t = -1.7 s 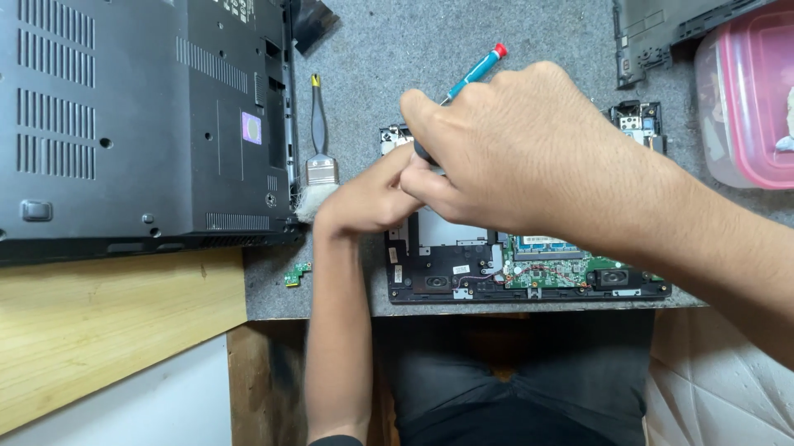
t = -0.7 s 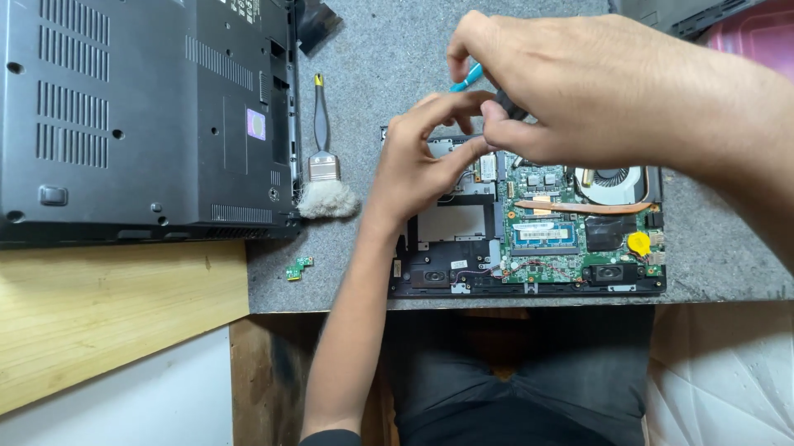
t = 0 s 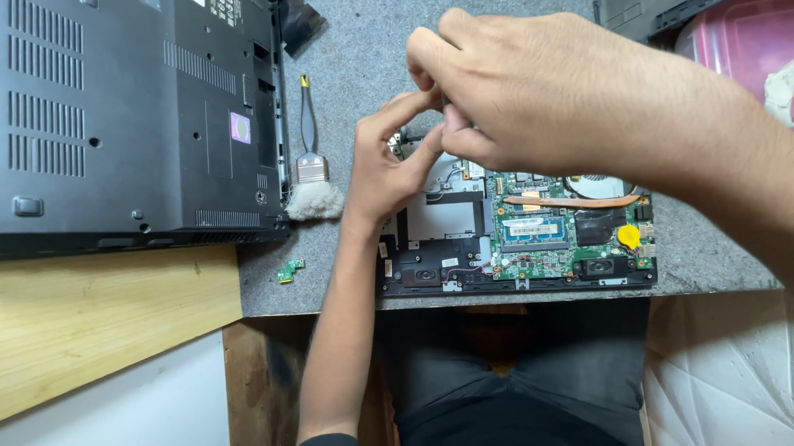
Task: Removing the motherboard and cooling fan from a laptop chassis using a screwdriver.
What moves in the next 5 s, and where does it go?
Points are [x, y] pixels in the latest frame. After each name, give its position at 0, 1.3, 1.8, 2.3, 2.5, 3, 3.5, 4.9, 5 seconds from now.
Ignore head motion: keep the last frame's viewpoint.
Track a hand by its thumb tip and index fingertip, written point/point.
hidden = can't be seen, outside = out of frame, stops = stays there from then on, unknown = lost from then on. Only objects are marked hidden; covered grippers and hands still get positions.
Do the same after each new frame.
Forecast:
black-handled screwdriver: hidden [466, 122] [558, 94] [631, 72] [670, 155] [682, 196] [684, 187] [732, 198] [732, 199]
green motherboard with copper heat pipe: [555, 207] [555, 207] [555, 207] [555, 207] [555, 207] [555, 207] [555, 207] [601, 206] [598, 206]
left hand: [450, 126]/[450, 93] [481, 141]/[468, 103] [473, 177]/[473, 150] [475, 185]/[466, 159] [471, 177]/[465, 156] [504, 149]/[494, 132] [538, 184]/[540, 126] [582, 185]/[568, 181] [576, 184]/[565, 180]
right hand: [450, 112]/[435, 77] [461, 99]/[467, 70] unknown

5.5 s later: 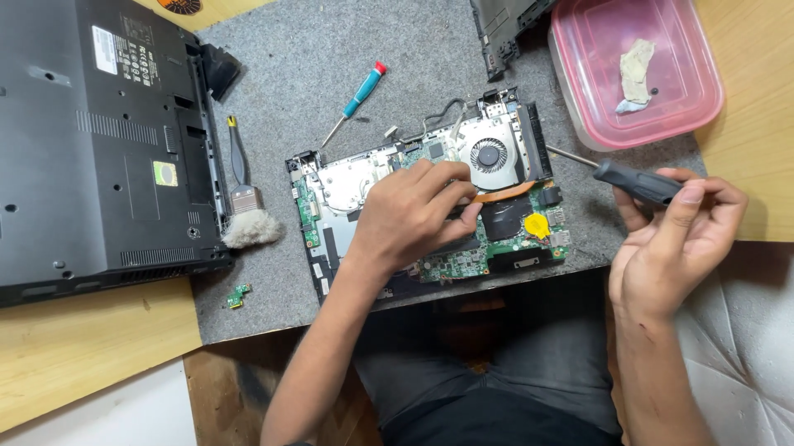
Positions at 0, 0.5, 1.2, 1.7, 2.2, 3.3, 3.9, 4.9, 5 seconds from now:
black-handled screwdriver: [618, 176] [618, 175] [586, 316] [596, 310] [597, 303] [673, 296] [653, 298] [628, 264] [623, 281]
green motherboard with copper heat pipe: [479, 204] [470, 200] [482, 206] [484, 208] [486, 208] [532, 221] [513, 222] [416, 122] [351, 100]
left hand: [475, 192]/[462, 195] [469, 182]/[455, 179] [481, 199]/[469, 197] [367, 247]/[370, 236] [423, 287]/[418, 285] [389, 228]/[401, 206] [417, 180]/[441, 156] [365, 135]/[359, 111] [335, 114]/[324, 93]
right hand: [695, 188]/[702, 190] [698, 186]/[700, 192] [584, 225]/[533, 244] [558, 203]/[560, 257] [558, 198]/[565, 255] [618, 191]/[616, 248] [598, 199]/[598, 251] [609, 133]/[527, 184] [596, 171]/[538, 206]

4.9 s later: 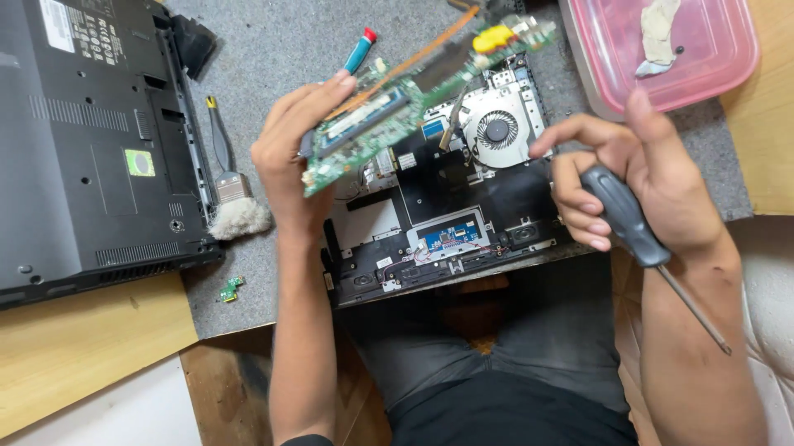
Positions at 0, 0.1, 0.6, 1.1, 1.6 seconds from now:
black-handled screwdriver: [648, 249] [639, 265] [632, 275] [636, 276] [640, 220]
green motherboard with copper heat pipe: [407, 97] [333, 74] [289, 11] [304, 33] [286, 41]
left hand: [352, 113]/[343, 86] [317, 92]/[303, 68] [220, 34]/[241, 6] [279, 98]/[280, 50] [312, 151]/[295, 97]
right hand: [629, 100]/[533, 162] [610, 144]/[544, 185] [612, 171]/[573, 186] [630, 165]/[581, 189] [660, 117]/[634, 103]

